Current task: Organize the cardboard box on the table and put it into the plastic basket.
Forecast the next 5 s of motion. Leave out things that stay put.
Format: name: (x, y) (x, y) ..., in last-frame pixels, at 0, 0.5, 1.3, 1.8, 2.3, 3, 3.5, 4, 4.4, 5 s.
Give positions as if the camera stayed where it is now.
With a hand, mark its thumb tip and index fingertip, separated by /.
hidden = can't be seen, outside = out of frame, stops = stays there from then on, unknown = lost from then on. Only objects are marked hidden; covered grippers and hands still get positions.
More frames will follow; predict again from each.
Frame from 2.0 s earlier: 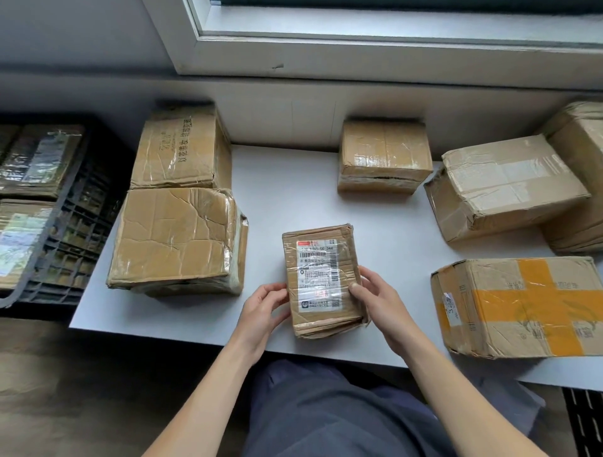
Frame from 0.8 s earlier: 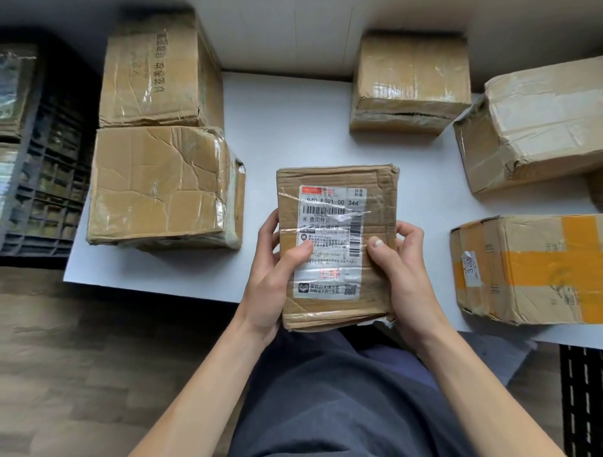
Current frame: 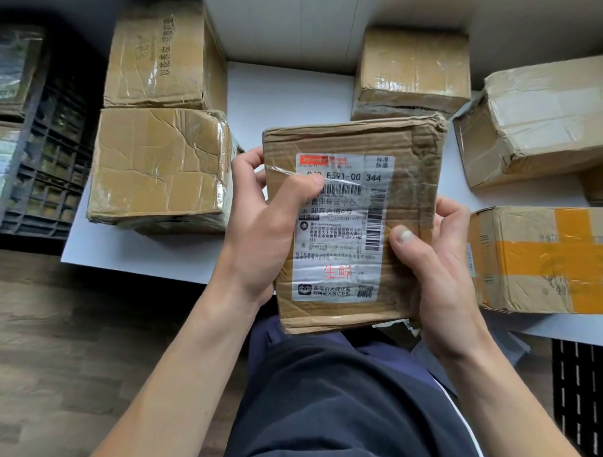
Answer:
small cardboard box with red-marked label: (351, 224) (364, 224) (343, 225) (268, 188) (28, 103) outside outside outside outside outside
left hand: (319, 181)/(287, 161) (333, 184)/(296, 161) (310, 182)/(287, 161) (217, 153)/(251, 153) outside/(27, 71) outside outside outside outside outside
right hand: (400, 234)/(412, 206) (412, 233)/(420, 207) (392, 222)/(403, 205) (315, 169)/(335, 147) (64, 87)/(49, 67) outside outside outside outside outside

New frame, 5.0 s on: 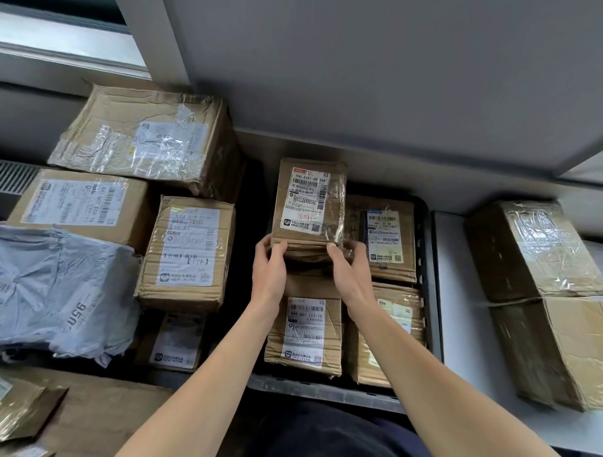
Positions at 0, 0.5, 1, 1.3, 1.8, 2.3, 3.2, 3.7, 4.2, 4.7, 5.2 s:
small cardboard box with red-marked label: (310, 207) (307, 211) (309, 192) (306, 191) (282, 188) (288, 187) (279, 181) (283, 183) (302, 191) (284, 188) (282, 186)
left hand: (282, 242)/(276, 233) (282, 247)/(268, 240) (289, 227)/(279, 221) (292, 222)/(273, 224) (274, 208)/(265, 233) (283, 206)/(271, 224) (271, 203)/(290, 222) (279, 206)/(294, 224) (299, 216)/(310, 236) (270, 204)/(292, 240) (287, 211)/(306, 244)
right hand: (333, 245)/(341, 243) (332, 252)/(338, 254) (326, 232)/(327, 231) (327, 218)/(336, 205) (304, 230)/(314, 209) (309, 214)/(298, 220) (308, 207)/(304, 215) (311, 207)/(313, 212) (331, 219)/(331, 222) (304, 212)/(311, 213) (354, 245)/(355, 241)

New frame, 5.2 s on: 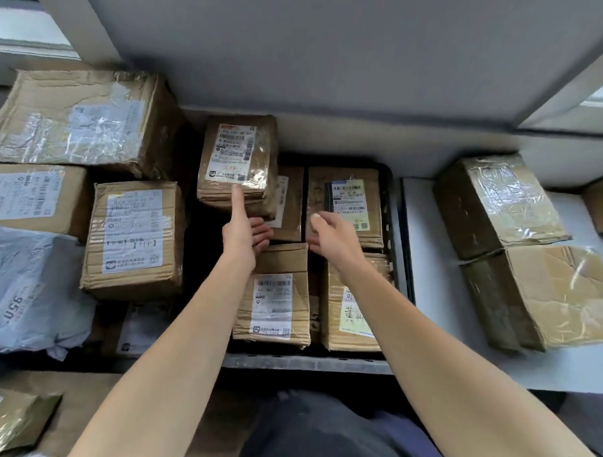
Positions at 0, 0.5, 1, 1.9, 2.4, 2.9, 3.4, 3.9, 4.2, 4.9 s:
small cardboard box with yellow-marked label: (594, 203) (594, 203) (594, 203) (594, 198) (589, 285) (600, 315) outside (602, 348) outside outside
left hand: (240, 186)/(267, 219) (518, 279)/(525, 296) outside outside outside outside outside outside outside outside
right hand: (314, 215)/(317, 212) (535, 282)/(522, 277) outside outside outside outside outside outside outside outside

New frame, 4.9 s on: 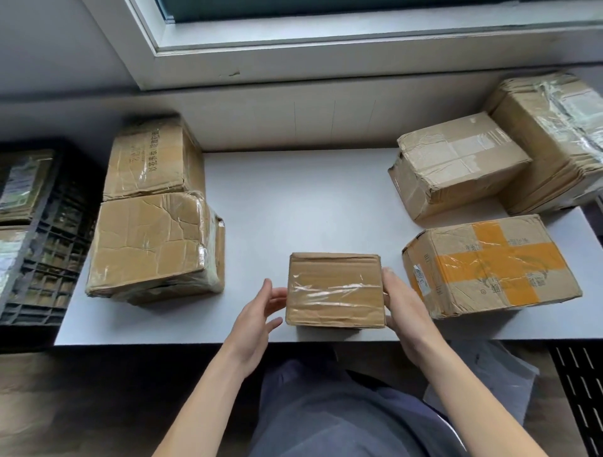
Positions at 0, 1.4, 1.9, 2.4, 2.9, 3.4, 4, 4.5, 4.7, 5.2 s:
small cardboard box with yellow-marked label: (335, 290) (314, 278) (320, 288) (314, 282) (315, 294) (322, 293) (323, 282) (323, 294) (321, 297) (318, 287)
left hand: (267, 277)/(293, 291) (275, 284)/(277, 288) (266, 281)/(282, 294) (272, 304)/(285, 279) (281, 284)/(301, 286) (270, 274)/(282, 281) (278, 290)/(286, 272) (287, 271)/(282, 254) (339, 249)/(348, 241) (311, 241)/(301, 246)
right hand: (382, 265)/(359, 266) (367, 282)/(359, 275) (358, 292)/(344, 302) (353, 300)/(339, 273) (360, 285)/(343, 277) (366, 278)/(357, 287) (362, 284)/(352, 266) (342, 308)/(358, 272) (315, 323)/(315, 305) (335, 332)/(324, 301)

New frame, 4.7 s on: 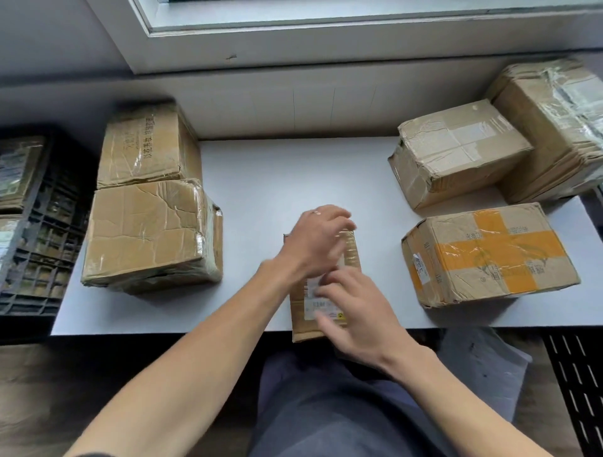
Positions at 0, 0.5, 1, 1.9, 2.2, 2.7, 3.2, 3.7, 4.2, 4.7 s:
small cardboard box with yellow-marked label: (322, 285) (316, 276) (316, 275) (313, 278) (315, 279) (314, 278) (315, 279) (314, 279) (313, 276) (303, 271)
left hand: (340, 237)/(349, 229) (311, 230)/(301, 235) (282, 282)/(271, 305) (276, 237)/(267, 231) (276, 237)/(265, 231) (276, 239)/(267, 233) (276, 244)/(267, 235) (276, 241)/(268, 234) (279, 231)/(275, 237) (261, 233)/(273, 241)
right hand: (316, 311)/(316, 293) (335, 321)/(325, 289) (349, 253)/(351, 221) (335, 240)/(336, 226) (336, 242)/(336, 228) (335, 241)/(335, 228) (335, 241)/(335, 228) (335, 241)/(335, 228) (332, 238)/(330, 228) (325, 246)/(322, 232)

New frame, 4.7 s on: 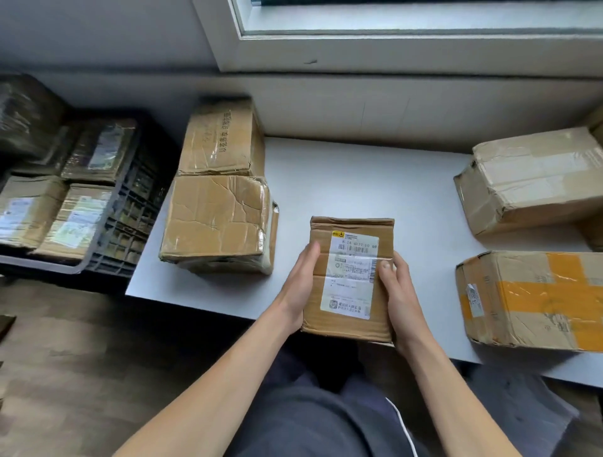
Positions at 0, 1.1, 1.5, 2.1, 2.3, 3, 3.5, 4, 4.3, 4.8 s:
small cardboard box with yellow-marked label: (350, 280) (70, 205) (52, 181) (64, 119) (67, 118) (62, 120) (62, 120) hidden hidden hidden
left hand: (319, 240)/(325, 246) (1, 191)/(31, 188) outside/(14, 165) (9, 134)/(28, 150) (11, 132)/(32, 149) (41, 167)/(46, 173) (193, 258)/(198, 261) (347, 285)/(357, 288) (467, 277)/(466, 276) (533, 337)/(481, 324)
right hand: (379, 262)/(377, 247) (29, 210)/(61, 196) (27, 191)/(45, 181) (37, 122)/(65, 128) (47, 121)/(65, 126) (68, 147)/(80, 157) (224, 248)/(213, 248) (377, 287)/(371, 282) (509, 284)/(506, 277) outside

